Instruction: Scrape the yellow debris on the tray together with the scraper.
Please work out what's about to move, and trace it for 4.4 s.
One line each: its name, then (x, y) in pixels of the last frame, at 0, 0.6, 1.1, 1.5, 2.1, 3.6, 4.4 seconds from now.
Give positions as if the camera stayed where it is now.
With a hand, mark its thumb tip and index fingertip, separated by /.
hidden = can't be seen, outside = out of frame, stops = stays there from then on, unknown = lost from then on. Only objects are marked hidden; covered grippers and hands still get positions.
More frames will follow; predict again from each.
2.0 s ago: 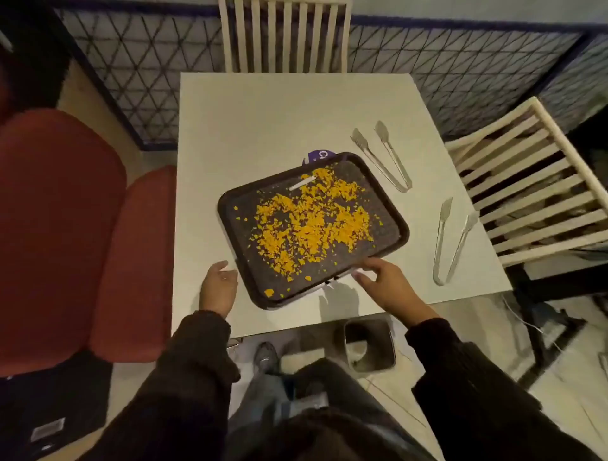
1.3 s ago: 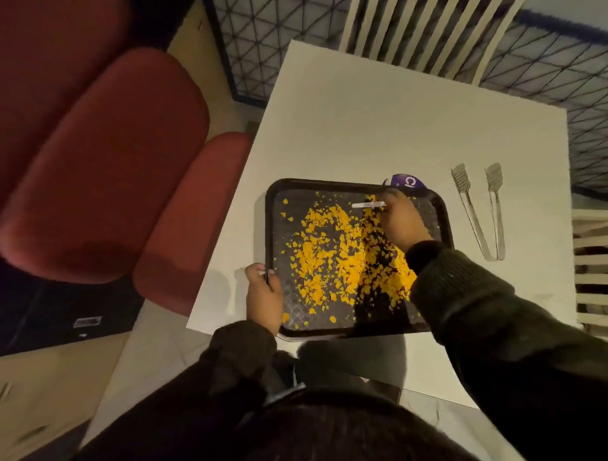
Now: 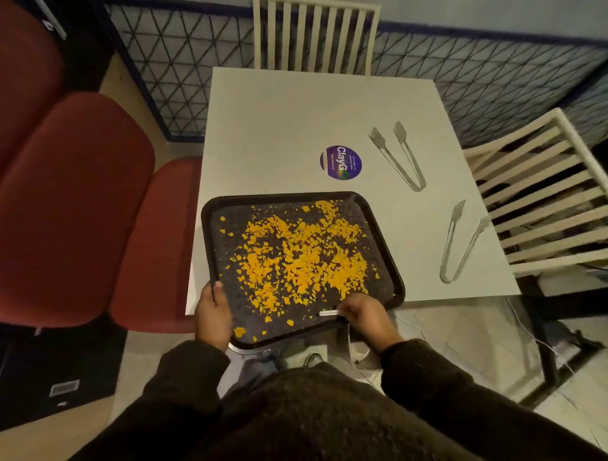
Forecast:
dark brown plastic tray: (299, 266) (319, 304) (318, 299) (309, 293) (305, 293) (298, 290) (298, 290)
small white scraper: (330, 313) (381, 297) (359, 313) (346, 330) (334, 315) (281, 374) (261, 351)
yellow debris crumbs: (298, 258) (291, 273) (297, 270) (298, 271) (298, 269) (301, 265) (304, 265)
left hand: (217, 282)/(226, 283) (222, 326)/(230, 324) (222, 320)/(233, 319) (219, 313)/(227, 310) (216, 307)/(226, 304) (205, 306)/(224, 306) (194, 310)/(228, 307)
right hand: (341, 309)/(340, 311) (382, 301)/(376, 297) (364, 310)/(358, 310) (354, 324)/(351, 324) (343, 312)/(340, 313) (296, 359)/(295, 358) (280, 346)/(278, 343)

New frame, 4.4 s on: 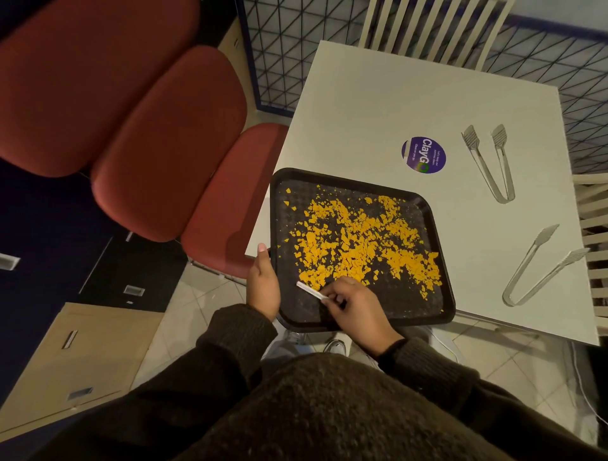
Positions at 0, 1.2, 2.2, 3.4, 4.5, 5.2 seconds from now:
small white scraper: (312, 291) (347, 305) (396, 277) (392, 265) (335, 293) (357, 262)
left hand: (261, 244)/(287, 252) (274, 246)/(287, 254) (271, 245)/(283, 260) (272, 250)/(285, 261) (267, 249)/(281, 256) (267, 247)/(282, 255)
right hand: (324, 300)/(322, 297) (360, 304)/(357, 303) (409, 287)/(404, 285) (398, 276)/(395, 273) (350, 297)/(346, 294) (370, 272)/(365, 268)

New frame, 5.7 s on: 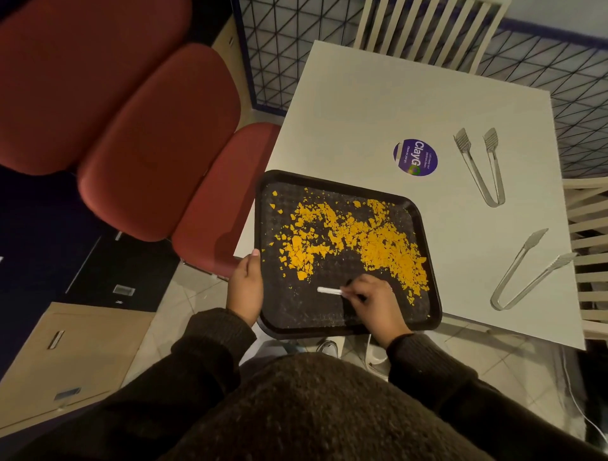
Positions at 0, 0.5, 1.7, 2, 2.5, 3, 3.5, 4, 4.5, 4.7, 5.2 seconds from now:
small white scraper: (331, 291) (334, 272) (300, 255) (279, 286) (288, 248) (302, 231) (326, 258) (335, 273) (341, 263) (334, 260) (349, 248)
yellow debris crumbs: (356, 241) (357, 241) (358, 239) (356, 237) (358, 236) (367, 236) (363, 239) (363, 238) (364, 237) (365, 237) (372, 236)
right hand: (343, 295)/(341, 295) (346, 278)/(343, 277) (312, 263)/(309, 261) (292, 286)/(290, 284) (299, 258)/(296, 256) (311, 242)/(309, 241) (338, 265)/(334, 266) (347, 283)/(344, 282) (349, 278)/(349, 277) (345, 273)/(342, 272) (355, 263)/(352, 260)

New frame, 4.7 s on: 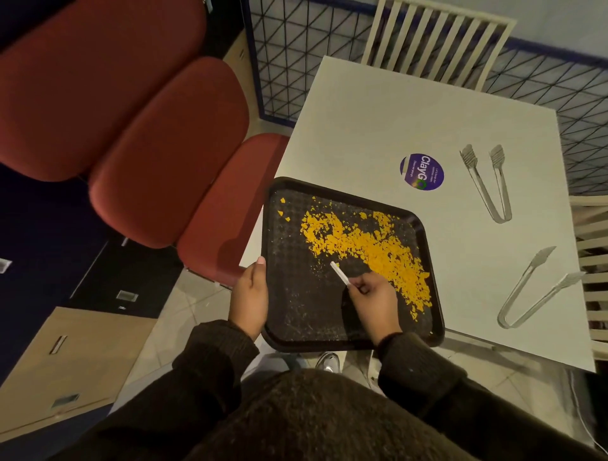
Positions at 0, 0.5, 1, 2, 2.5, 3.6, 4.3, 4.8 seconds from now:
small white scraper: (340, 274) (355, 262) (335, 256) (305, 265) (308, 236) (289, 202) (312, 201) (308, 230)
left hand: (259, 255)/(277, 264) (257, 254)/(274, 261) (258, 258)/(276, 266) (261, 257)/(276, 265) (266, 261)/(276, 267) (264, 257)/(267, 233) (264, 256)/(262, 232) (261, 256)/(259, 233)
right hand: (351, 286)/(348, 285) (361, 277)/(359, 274) (341, 271)/(338, 269) (315, 280)/(310, 274) (315, 250)/(311, 241) (291, 213)/(290, 205) (313, 212)/(313, 205) (311, 244)/(309, 232)

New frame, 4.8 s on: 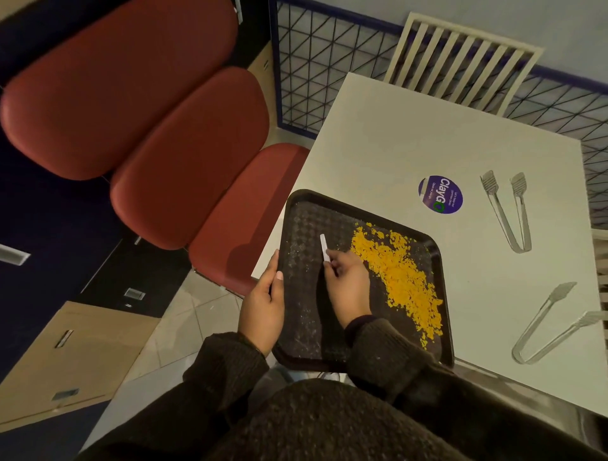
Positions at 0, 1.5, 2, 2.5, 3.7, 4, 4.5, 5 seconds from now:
small white scraper: (325, 248) (353, 226) (385, 239) (382, 254) (390, 328) (399, 291) (402, 359) (411, 313)
yellow debris crumbs: (399, 274) (406, 269) (418, 269) (418, 276) (415, 283) (411, 273) (415, 283) (407, 275)
right hand: (328, 262)/(326, 250) (354, 241)/(354, 230) (385, 249)/(388, 241) (387, 267)/(384, 256) (402, 337)/(393, 332) (412, 303)/(404, 294) (422, 361)/(415, 365) (427, 318)/(419, 319)

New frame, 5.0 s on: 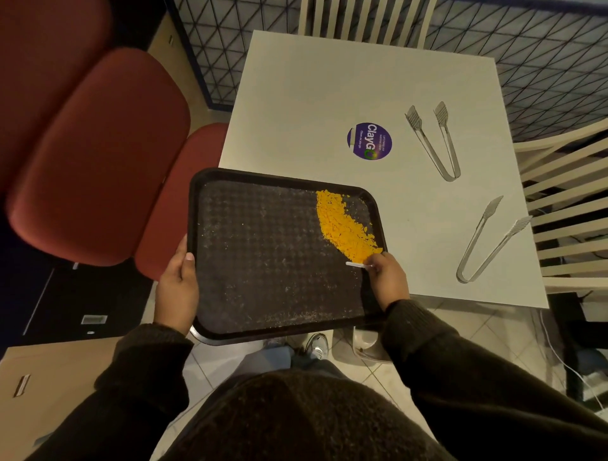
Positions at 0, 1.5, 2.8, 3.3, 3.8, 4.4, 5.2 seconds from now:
small white scraper: (356, 264) (353, 251) (331, 251) (346, 246) (338, 229) (315, 226) (309, 204)
yellow debris crumbs: (345, 229) (344, 227) (352, 230) (349, 224) (351, 223) (354, 225) (357, 225)
left hand: (189, 252)/(189, 231) (189, 263)/(188, 241) (193, 269)/(191, 247) stops
right hand: (370, 265)/(364, 268) (366, 258)/(361, 259) (341, 263)/(336, 260) (350, 258)/(349, 257) (343, 240)/(340, 239) (322, 238)/(319, 235) (316, 214)/(313, 215)

